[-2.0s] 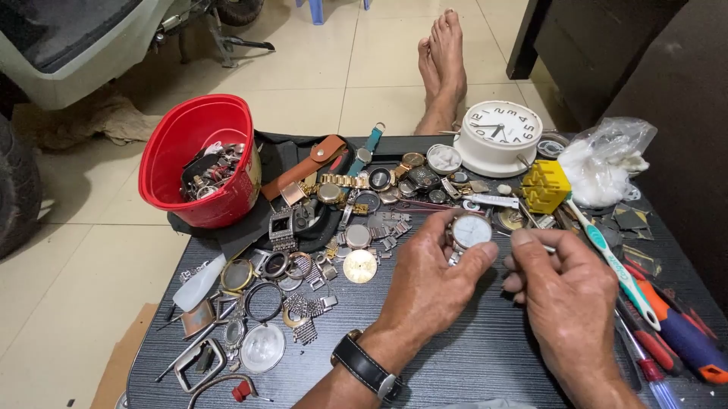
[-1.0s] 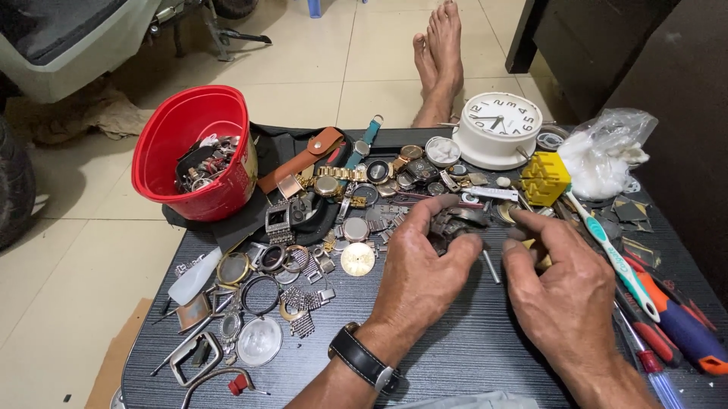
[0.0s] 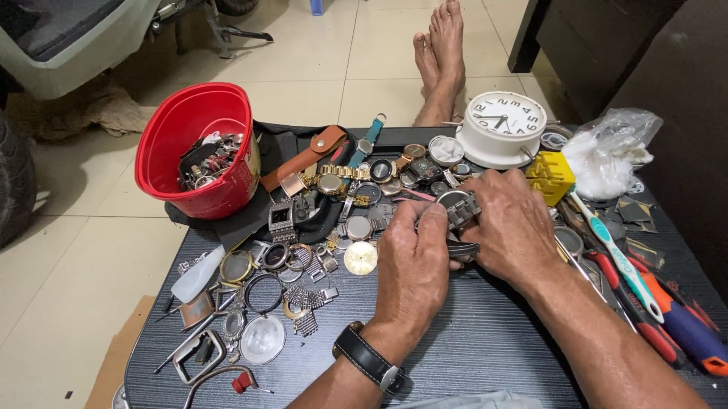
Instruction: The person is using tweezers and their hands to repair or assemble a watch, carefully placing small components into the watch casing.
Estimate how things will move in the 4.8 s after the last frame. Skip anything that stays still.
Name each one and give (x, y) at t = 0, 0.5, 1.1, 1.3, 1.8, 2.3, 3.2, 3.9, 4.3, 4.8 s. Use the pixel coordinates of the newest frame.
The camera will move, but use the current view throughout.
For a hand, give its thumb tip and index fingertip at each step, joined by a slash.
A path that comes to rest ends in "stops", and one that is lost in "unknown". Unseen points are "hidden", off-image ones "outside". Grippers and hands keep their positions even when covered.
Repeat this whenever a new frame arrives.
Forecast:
pink tweezers: (421, 195) (488, 169) (472, 158) (477, 150) (520, 213) (496, 234) (486, 228) (497, 239) (489, 239) (487, 231)
small white cotton wad: (446, 149) (446, 149) (446, 149) (447, 144) (468, 183) (446, 202) (444, 205) stops
left hand: (432, 208)/(445, 214) (428, 208)/(444, 217) (440, 212)/(442, 207) (439, 213)/(441, 208) (435, 195)/(452, 212) (434, 200)/(446, 211) (439, 221)/(455, 223) (443, 205)/(455, 210) (441, 211)/(458, 212) (444, 226)/(460, 215)
right hand: (468, 237)/(467, 195) (504, 185)/(506, 170) (479, 161)/(481, 155) (486, 158)/(490, 154) (521, 226)/(522, 218) (496, 255)/(500, 238) (492, 248)/(490, 232) (496, 256)/(504, 237) (490, 256)/(488, 235) (492, 250)/(492, 236)

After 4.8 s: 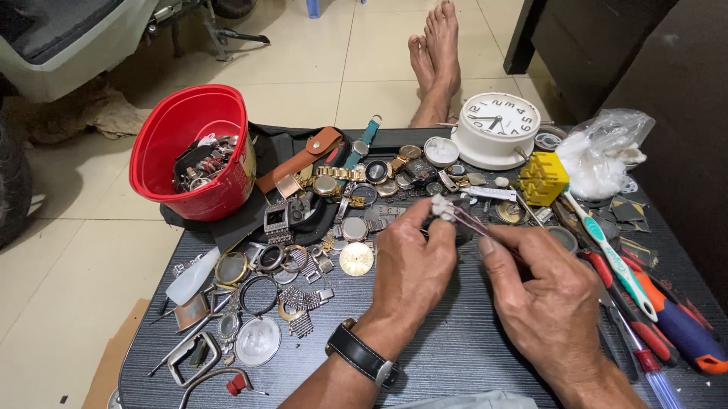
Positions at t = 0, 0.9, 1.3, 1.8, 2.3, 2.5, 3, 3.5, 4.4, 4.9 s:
silver metal-band wristwatch: (454, 220) (451, 220) (454, 221) (453, 221) (448, 218) (449, 219) (454, 223) (455, 223) (447, 210) (446, 205)
pink tweezers: (480, 229) (493, 236) (483, 231) (482, 232) (498, 236) (486, 242) (484, 235) (492, 229) (504, 226) (490, 237)
small white cotton wad: (441, 207) (446, 203) (449, 204) (447, 205) (444, 203) (446, 204) (452, 209) (460, 205) (474, 198) (452, 208)
left hand: (440, 226)/(456, 215) (437, 196)/(449, 209) (439, 200)/(454, 221) (438, 199)/(453, 214) (431, 203)/(445, 212) (434, 202)/(446, 209) (436, 208)/(455, 220) (444, 229)/(462, 218) (439, 215)/(442, 195) (434, 206)/(436, 180)
right hand: (488, 249)/(487, 235) (495, 252)/(503, 237) (490, 252)/(487, 237) (488, 249)/(488, 236) (499, 251)/(510, 240) (483, 259)/(494, 244) (491, 250)/(491, 242) (497, 244)/(500, 245) (508, 238)/(513, 234) (492, 250)/(496, 247)

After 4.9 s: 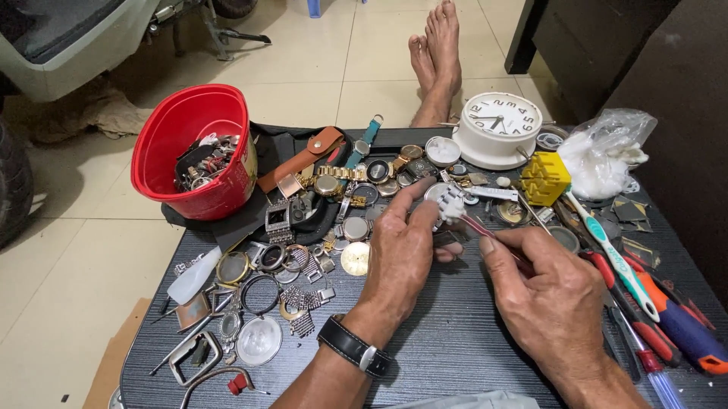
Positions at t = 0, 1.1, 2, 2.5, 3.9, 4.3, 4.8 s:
silver metal-band wristwatch: (445, 204) (446, 207) (438, 205) (447, 211) (447, 203) (458, 218) (461, 221)
pink tweezers: (489, 236) (490, 236) (486, 244) (485, 237) (509, 234) (505, 232) (499, 232)
small white cotton wad: (452, 208) (453, 205) (445, 203) (451, 208) (471, 194) (467, 196) (463, 200)
left hand: (433, 206)/(436, 180) (432, 204)/(437, 184) (437, 202)/(430, 185) (434, 202)/(443, 190) (434, 209)/(440, 178) (456, 226)/(459, 203) (455, 229)/(458, 201)
right hand: (491, 250)/(495, 247) (490, 248)/(494, 247) (474, 256)/(483, 241) (490, 251)/(488, 242) (502, 241)/(511, 236) (500, 240)/(505, 234) (496, 245)/(500, 238)

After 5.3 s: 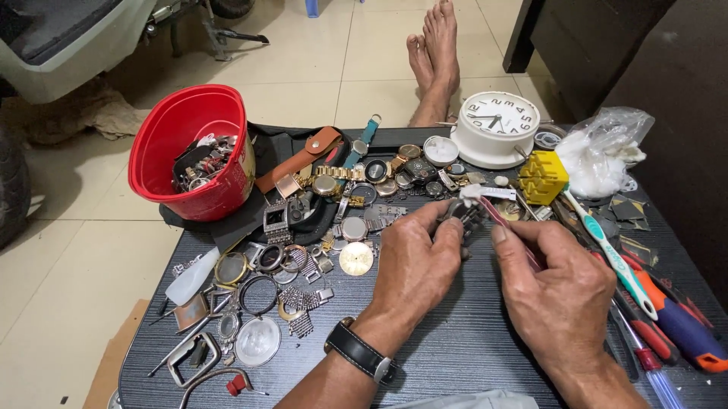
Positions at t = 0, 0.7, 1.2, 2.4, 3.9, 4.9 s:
silver metal-band wristwatch: (460, 217) (444, 213) (445, 210) stops
pink tweezers: (506, 229) (502, 232) (499, 233) (493, 245) (491, 244) (499, 244)
small white cotton wad: (470, 193) (464, 197) (459, 201) (453, 208) (452, 215) (453, 215)
left hand: (452, 227)/(459, 206) (464, 233)/(440, 185) (448, 218)/(433, 188) (449, 209)/(439, 191) (435, 204)/(446, 191) (435, 207)/(443, 189)
right hand: (505, 236)/(508, 228) (498, 241)/(505, 234) (496, 245)/(500, 240) (484, 258)/(493, 243) (487, 255)/(489, 247) (495, 255)/(497, 249)

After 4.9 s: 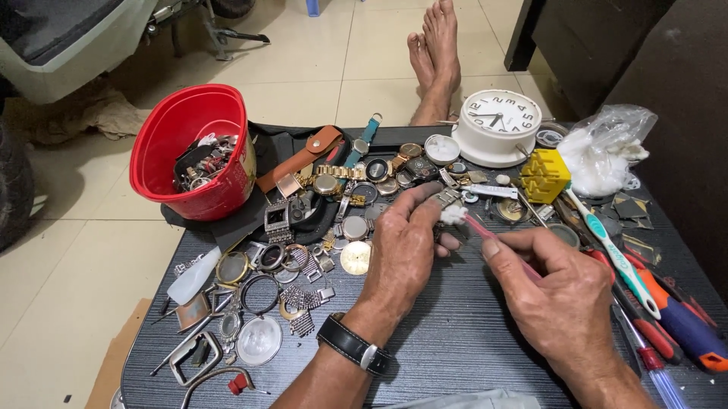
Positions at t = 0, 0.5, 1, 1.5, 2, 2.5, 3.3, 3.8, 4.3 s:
silver metal-band wristwatch: (446, 204) (438, 204) (445, 207) (446, 205) (461, 217) (449, 211) (448, 216) (448, 217) (450, 222)
small white cotton wad: (453, 214) (448, 205) (454, 213) (451, 213) (459, 209) (467, 204) (466, 203) (468, 209) (461, 216)
left hand: (434, 205)/(443, 188) (437, 203)/(432, 186) (448, 212)/(446, 192) (434, 200)/(443, 188) (450, 197)/(464, 200) (454, 206)/(443, 191) (466, 206)/(462, 202) (460, 215)/(450, 196) (449, 204)/(442, 194)
right hand: (495, 254)/(497, 247) (493, 258)/(503, 242) (484, 257)/(486, 240) (488, 253)/(488, 244) (482, 252)/(482, 243) (501, 244)/(506, 239) (494, 250)/(499, 239) (500, 245)/(506, 240) (497, 255)/(500, 247)

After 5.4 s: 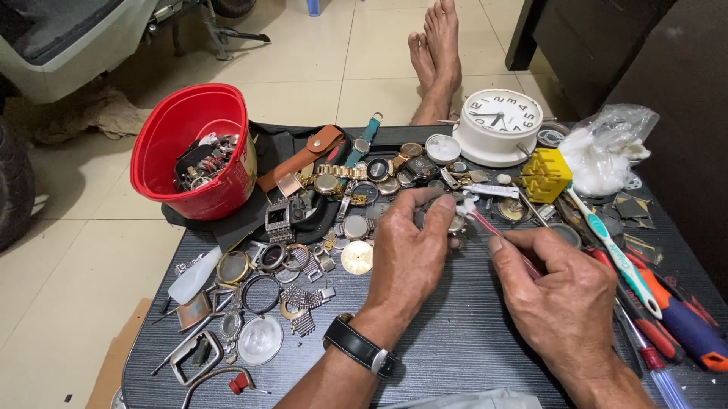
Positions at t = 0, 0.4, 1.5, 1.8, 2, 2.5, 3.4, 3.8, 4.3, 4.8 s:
silver metal-band wristwatch: (453, 220) (457, 224) (440, 212) (446, 212) (446, 213) (450, 219) (444, 213) (444, 212) (436, 207) (459, 220)
pink tweezers: (503, 240) (503, 241) (491, 248) (485, 244) (489, 240) (499, 239) (498, 243) (500, 243) (509, 227) (506, 227)
left hand: (451, 205)/(443, 198) (460, 208)/(454, 206) (446, 205)/(437, 197) (448, 206)/(444, 200) (444, 202)/(441, 197) (442, 201)/(444, 201) (433, 195)/(438, 197) (432, 199)/(437, 190) (455, 228)/(429, 182) (453, 206)/(457, 209)
right hand: (500, 248)/(503, 242) (498, 246)/(502, 240) (480, 263)/(489, 246) (484, 255)/(483, 250) (490, 253)/(491, 247) (495, 246)/(500, 239) (498, 252)/(500, 244) (497, 252)/(503, 243) (509, 242)/(516, 240) (507, 244)/(513, 242)

